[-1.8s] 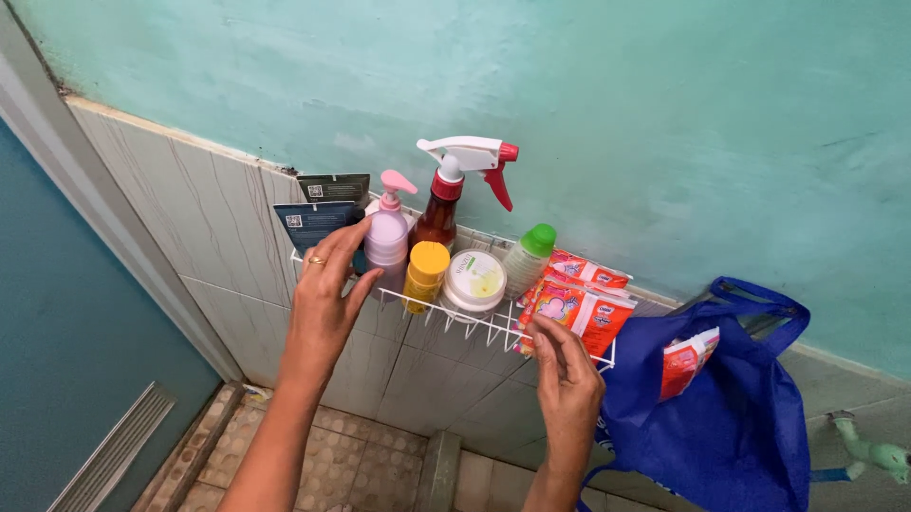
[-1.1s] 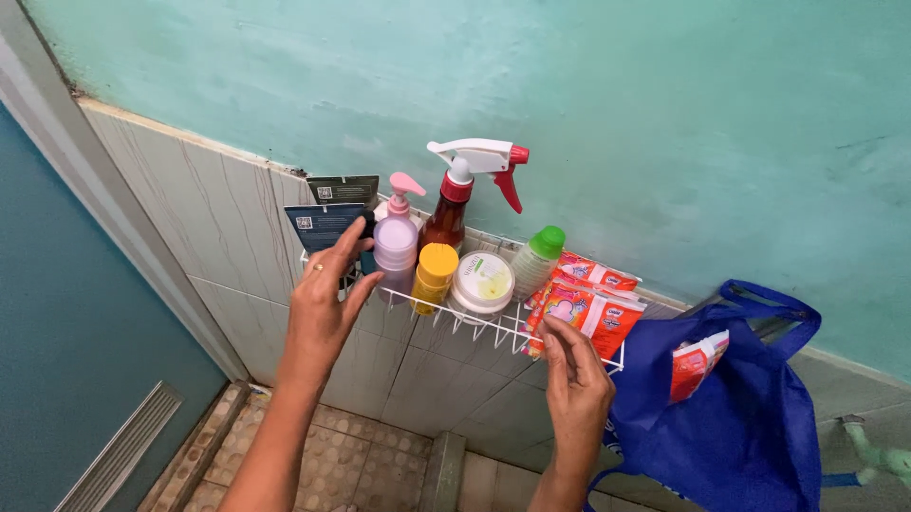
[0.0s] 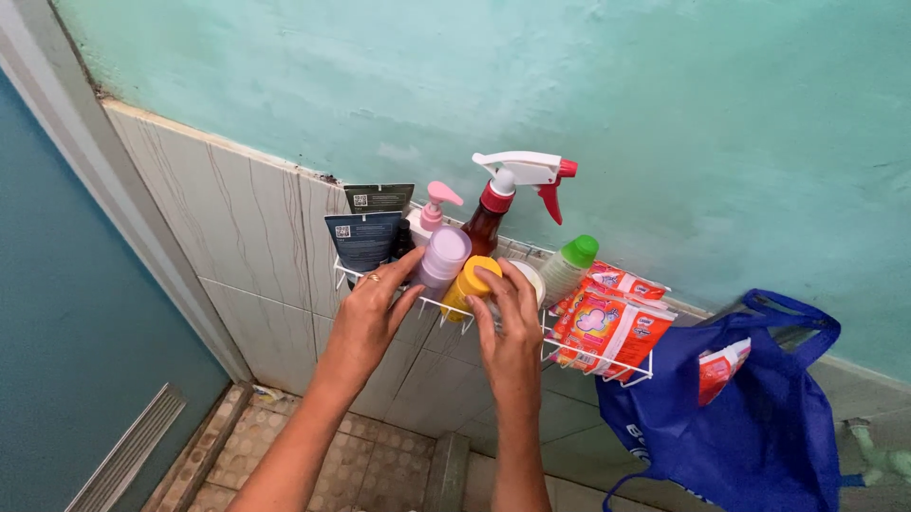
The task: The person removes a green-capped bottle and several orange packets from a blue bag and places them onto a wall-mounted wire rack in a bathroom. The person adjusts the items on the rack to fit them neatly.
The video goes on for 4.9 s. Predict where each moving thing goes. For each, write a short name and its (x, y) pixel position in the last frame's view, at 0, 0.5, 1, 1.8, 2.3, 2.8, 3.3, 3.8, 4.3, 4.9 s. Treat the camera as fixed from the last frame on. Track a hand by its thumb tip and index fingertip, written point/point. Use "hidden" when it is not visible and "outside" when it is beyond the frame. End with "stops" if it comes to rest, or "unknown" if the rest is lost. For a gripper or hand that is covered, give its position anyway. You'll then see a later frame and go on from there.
dark blue tube: (362, 239) (362, 239) (362, 239) (362, 239) (357, 227) (355, 225) (354, 221) (362, 233) stops
small dark bottle with teal label: (403, 242) (403, 242) (403, 242) (403, 242) (403, 242) (403, 242) (400, 256) (397, 263) stops
left hand: (424, 290)/(429, 252) (423, 289)/(424, 249) (407, 282)/(407, 240) (396, 259)/(399, 225) (412, 252)/(407, 218) (408, 248)/(401, 212) (408, 255)/(405, 235) (410, 259)/(408, 243) stops
right hand: (472, 297)/(479, 269) (474, 301)/(484, 268) (478, 299)/(484, 266) (445, 285)/(448, 251) (450, 286)/(453, 254) (453, 285)/(456, 252) (451, 285)/(455, 251) (453, 283)/(457, 249) (452, 283)/(458, 249) (449, 277)/(458, 253)

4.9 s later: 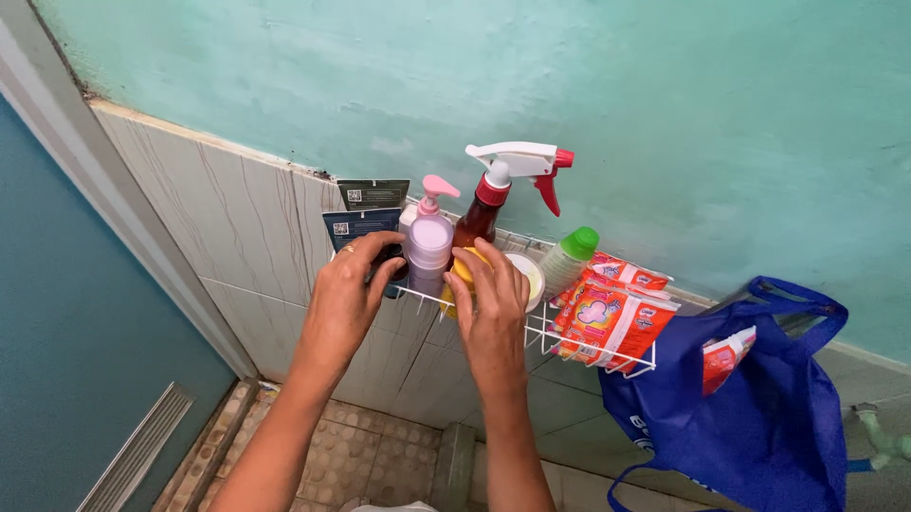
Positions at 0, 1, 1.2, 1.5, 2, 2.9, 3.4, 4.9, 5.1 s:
left hand: (401, 262)/(405, 242) (390, 261)/(394, 237) (384, 278)/(389, 254) (398, 294)/(405, 275) (410, 299)/(417, 280) (453, 314)/(457, 305) (468, 312)/(468, 297) (547, 349)/(556, 323) (543, 343)/(550, 319)
right hand: (448, 275)/(456, 250) (496, 302)/(499, 279) (515, 309)/(517, 288) (531, 316)/(528, 300) (539, 328)/(536, 309) (601, 344)/(590, 326) (604, 352)/(597, 333) (659, 326)/(684, 299) (654, 328)/(650, 320)

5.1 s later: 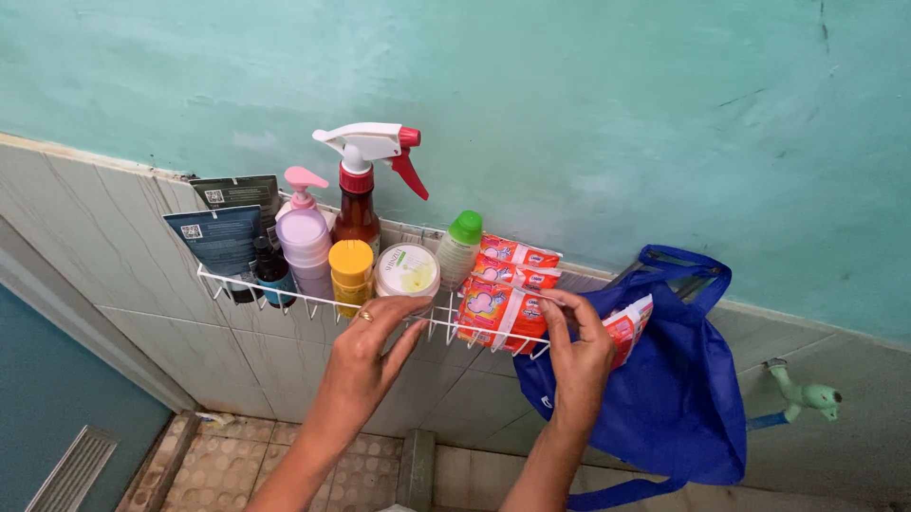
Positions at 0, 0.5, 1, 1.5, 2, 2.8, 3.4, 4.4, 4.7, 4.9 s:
orange sanitary pad packet: (505, 313) (515, 285) (464, 309) (475, 329) (472, 321) (478, 295) (538, 282) (512, 306) (506, 310) (506, 310)
left hand: (422, 327)/(426, 302) (450, 335)/(424, 265) (436, 331)/(422, 274) (405, 342)/(434, 307) (417, 334)/(431, 290) (433, 329)/(420, 277) (426, 318)/(415, 267) (460, 312)/(468, 271) (462, 306)/(475, 271) (454, 298)/(458, 260)
right hand: (547, 304)/(544, 297) (579, 305)/(589, 299) (529, 318)/(548, 281) (521, 328)/(517, 323) (515, 335)/(554, 277) (492, 319)/(532, 273) (547, 305)/(585, 275) (523, 317)/(549, 282) (532, 317)/(560, 276) (547, 313)/(572, 275)

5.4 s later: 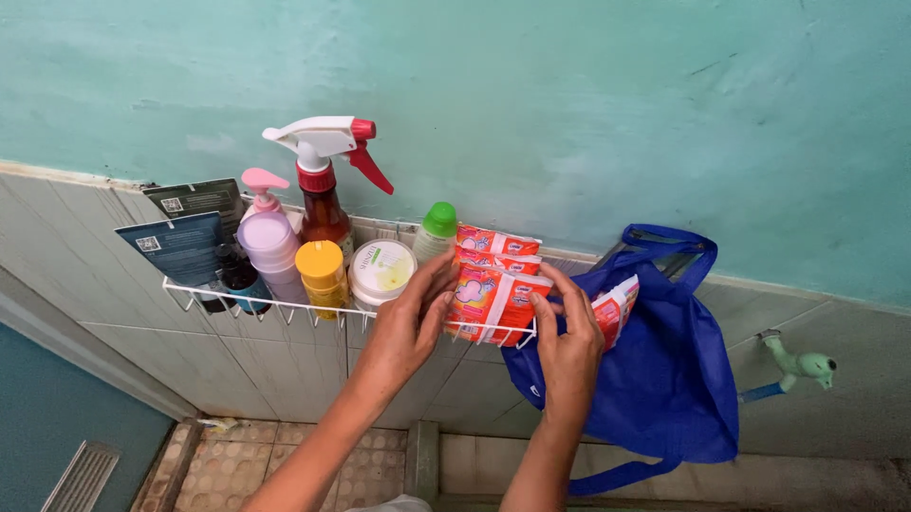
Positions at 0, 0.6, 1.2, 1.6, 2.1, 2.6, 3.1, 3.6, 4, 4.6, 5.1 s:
orange sanitary pad packet: (615, 310) (615, 310) (615, 310) (615, 310) (615, 310) (615, 310) (615, 310) (621, 323) (618, 324) (611, 322) (655, 339)
left hand: (449, 294)/(456, 245) (436, 310)/(440, 267) (419, 329)/(426, 296) (418, 331)/(424, 300) (423, 339)/(429, 308) (431, 355)/(434, 322) (442, 355)/(457, 330) (479, 367)/(493, 342) (475, 366)/(488, 341) (475, 366)/(487, 343) (472, 373)/(484, 348)
right hand: (536, 294)/(543, 267) (557, 302)/(572, 276) (532, 323)/(530, 301) (530, 333)/(529, 311) (558, 341)/(555, 317) (555, 346)/(550, 320) (634, 340)/(631, 312) (634, 334)/(631, 305) (634, 329)/(631, 305) (606, 327)/(605, 318) (698, 344)/(698, 337)

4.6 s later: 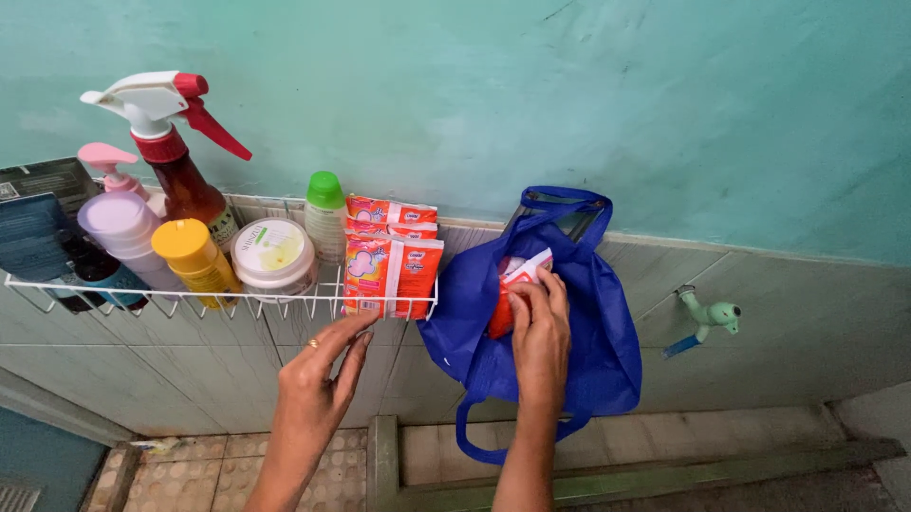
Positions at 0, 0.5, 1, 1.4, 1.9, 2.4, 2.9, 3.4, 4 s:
orange sanitary pad packet: (518, 292) (558, 303) (548, 314) (515, 322) (463, 329) (418, 327) (380, 315) (366, 314) (334, 320)
left hand: (365, 342)/(375, 317) (361, 349)/(371, 322) (384, 356)/(396, 331) (397, 362)/(399, 327) (390, 372)/(381, 314) (347, 351)/(335, 305) (313, 337)/(302, 300) (282, 341)/(283, 308) (277, 364)/(283, 322)
right hand: (513, 296)/(512, 288) (596, 304)/(597, 298) (604, 316)/(603, 301) (561, 318)/(568, 295) (511, 314)/(511, 299) (487, 314)/(473, 305) (408, 320)/(429, 279) (403, 316)/(428, 285) (368, 315)/(398, 287)

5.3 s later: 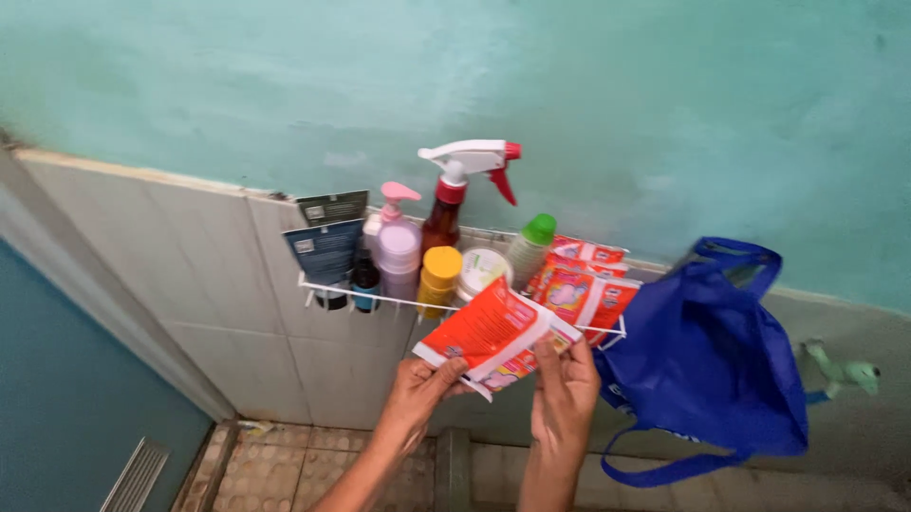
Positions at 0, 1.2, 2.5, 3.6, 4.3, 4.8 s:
orange sanitary pad packet: (495, 338) (393, 330) (404, 350) (413, 351) (426, 341) (431, 335)
left hand: (464, 362)/(475, 356) (376, 351)/(366, 292) (387, 353)/(379, 310) (401, 361)/(387, 309) (419, 353)/(404, 300) (424, 346)/(406, 311)
right hand: (543, 341)/(554, 316) (437, 320)/(441, 310) (443, 322)/(441, 318) (475, 319)/(471, 299) (469, 331)/(476, 322) (485, 342)/(489, 309)

